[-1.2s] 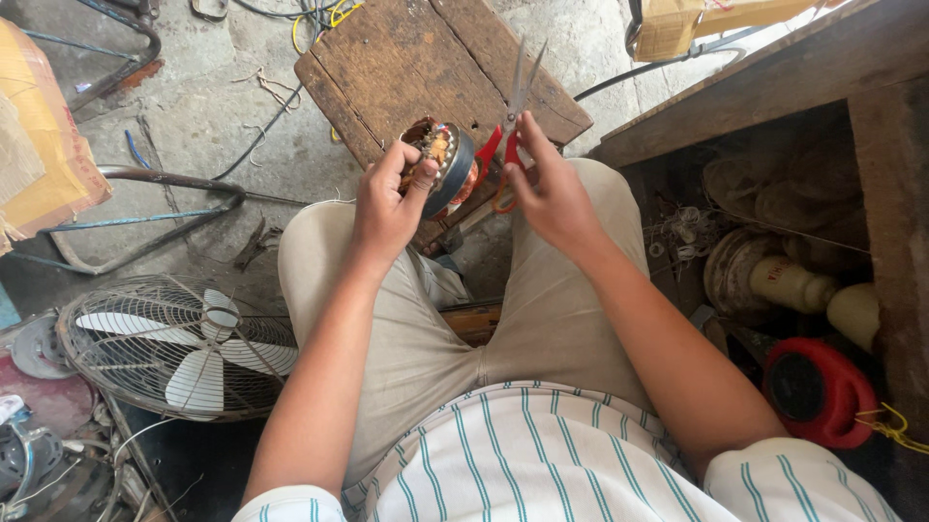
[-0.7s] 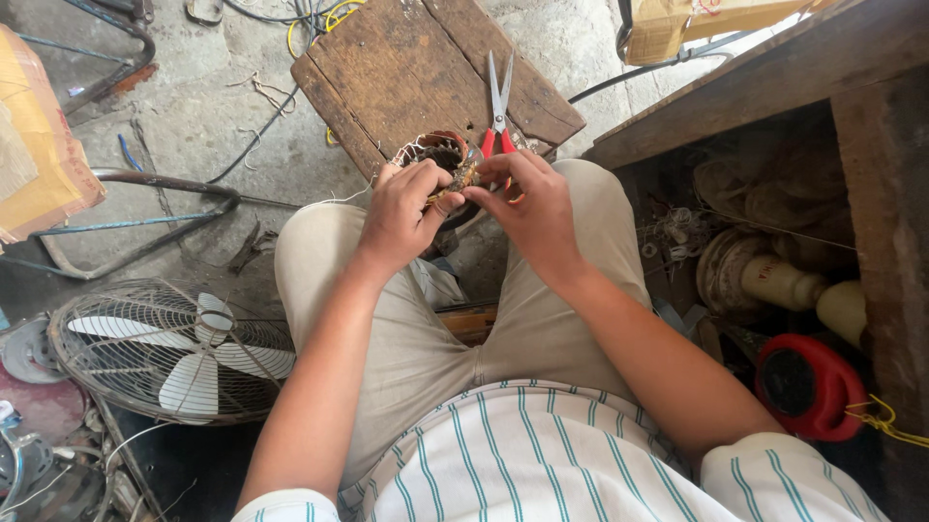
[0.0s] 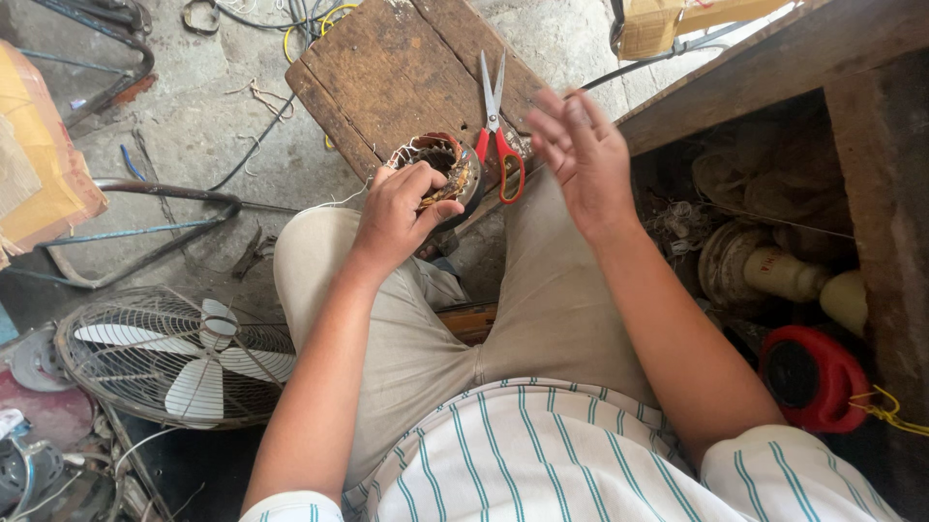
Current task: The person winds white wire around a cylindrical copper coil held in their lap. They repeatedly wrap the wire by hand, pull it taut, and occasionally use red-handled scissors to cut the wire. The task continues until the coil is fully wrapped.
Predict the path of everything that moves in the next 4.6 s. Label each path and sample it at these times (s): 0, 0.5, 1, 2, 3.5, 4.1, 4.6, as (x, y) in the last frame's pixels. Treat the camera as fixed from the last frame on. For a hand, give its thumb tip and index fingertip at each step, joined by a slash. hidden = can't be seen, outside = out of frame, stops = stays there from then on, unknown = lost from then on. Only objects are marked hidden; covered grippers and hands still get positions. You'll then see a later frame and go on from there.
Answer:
left hand: (464, 209)/(438, 189) (470, 215)/(442, 192) (470, 211)/(445, 191) (471, 216)/(444, 190) (457, 204)/(422, 170) (436, 216)/(435, 197) (433, 221)/(427, 213)
right hand: (561, 115)/(561, 98) (476, 198)/(477, 186) (471, 194)/(476, 186) (477, 186)/(482, 165) (466, 202)/(448, 187) (463, 215)/(459, 210) (448, 224)/(456, 204)

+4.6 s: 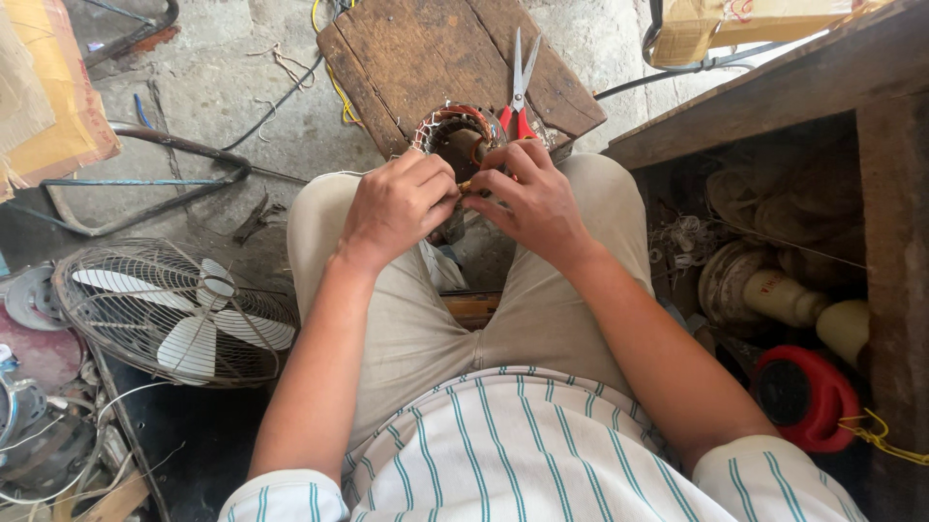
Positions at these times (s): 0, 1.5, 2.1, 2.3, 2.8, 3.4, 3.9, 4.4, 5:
cylindrical copper coil with white wire lacing: (459, 146) (455, 158) (444, 154) (444, 150) (435, 145) (431, 143) (421, 157) (420, 151) (412, 152)
left hand: (450, 201)/(446, 191) (315, 160)/(243, 142) (435, 184)/(437, 171) (439, 180)/(443, 170) (441, 190)/(432, 182) (446, 193)/(437, 178) (407, 172)/(364, 135) (405, 171)/(377, 124) (404, 168)/(371, 128)
right hand: (465, 205)/(476, 186) (473, 197)/(467, 186) (468, 197)/(461, 178) (465, 196)/(459, 176) (458, 195)/(463, 151) (460, 196)/(450, 165) (466, 202)/(448, 184) (454, 203)/(449, 178) (449, 205)/(439, 195)

